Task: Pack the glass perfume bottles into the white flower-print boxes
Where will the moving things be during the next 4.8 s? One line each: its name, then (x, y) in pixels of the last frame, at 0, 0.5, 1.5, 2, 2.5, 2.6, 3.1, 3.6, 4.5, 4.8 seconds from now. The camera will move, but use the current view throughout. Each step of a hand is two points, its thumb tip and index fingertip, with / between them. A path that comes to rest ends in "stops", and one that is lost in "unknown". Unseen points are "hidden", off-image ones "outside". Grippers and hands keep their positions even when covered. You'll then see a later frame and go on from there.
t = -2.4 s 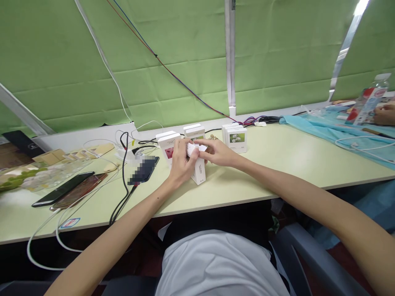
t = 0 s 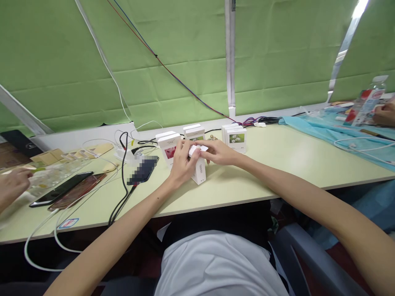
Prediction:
right hand: (197, 154)/(190, 147) (197, 154)/(189, 145) (199, 154)/(188, 144) (198, 154)/(188, 144) (197, 154)/(188, 144) (196, 154)/(188, 144) (197, 155)/(188, 145) (197, 156)/(188, 145) (196, 162)/(189, 147) (196, 162)/(189, 147)

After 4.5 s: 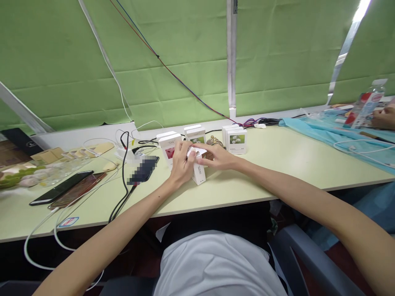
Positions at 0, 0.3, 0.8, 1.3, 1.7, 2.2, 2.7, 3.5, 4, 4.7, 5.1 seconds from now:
left hand: (194, 150)/(196, 149) (194, 149)/(197, 149) (195, 150)/(197, 150) (195, 150)/(198, 150) (197, 151)/(198, 148) (195, 151)/(196, 147) (192, 151)/(189, 141) (187, 148)/(187, 144) (185, 147)/(184, 145) (187, 149)/(185, 144) (192, 153)/(186, 144)
right hand: (196, 162)/(189, 147) (196, 162)/(190, 148) (195, 162)/(191, 148) (195, 163)/(195, 151) (196, 162)/(197, 151) (196, 162)/(198, 151) (195, 161)/(196, 150) (194, 159)/(195, 156) (195, 155)/(192, 151) (197, 142)/(191, 146) (194, 145)/(187, 143)

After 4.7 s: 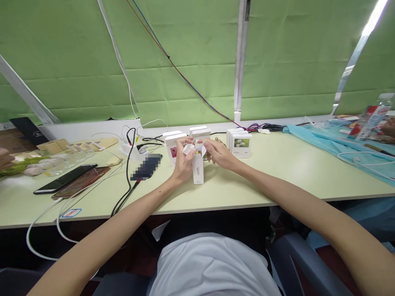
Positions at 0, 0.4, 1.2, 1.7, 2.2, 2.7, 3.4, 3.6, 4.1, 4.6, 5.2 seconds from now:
left hand: (193, 149)/(190, 144) (197, 153)/(192, 144) (198, 148)/(194, 144) (197, 149)/(195, 144) (200, 151)/(205, 144) (205, 151)/(205, 145) (203, 151)/(204, 146) (204, 150)/(204, 147) (206, 153)/(206, 148) stops
right hand: (203, 142)/(196, 147) (200, 145)/(192, 143) (199, 150)/(197, 143) (198, 150)/(198, 152) (200, 152)/(198, 154) (202, 153)/(200, 154) (201, 151)/(203, 150) (202, 151)/(204, 151) (206, 145)/(207, 151) stops

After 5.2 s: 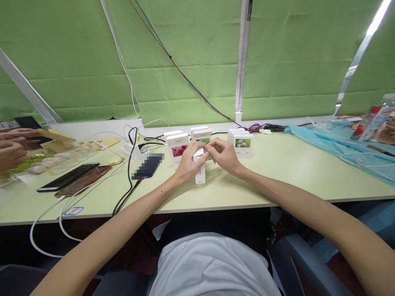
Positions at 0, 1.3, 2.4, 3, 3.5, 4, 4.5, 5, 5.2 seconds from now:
right hand: (206, 146)/(207, 152) (205, 151)/(209, 158) stops

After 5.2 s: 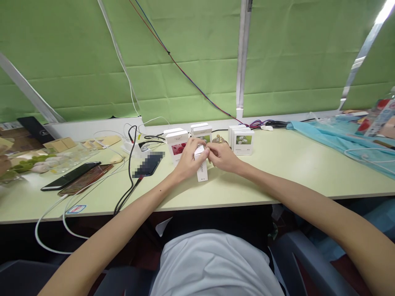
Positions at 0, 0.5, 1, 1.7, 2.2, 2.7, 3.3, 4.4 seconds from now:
right hand: (207, 151)/(212, 157) (207, 153)/(212, 158) (207, 153)/(212, 158) (207, 154)/(212, 159) (208, 156)/(211, 163) (209, 163)/(211, 169) (209, 164)/(213, 169) (203, 167)/(196, 143)

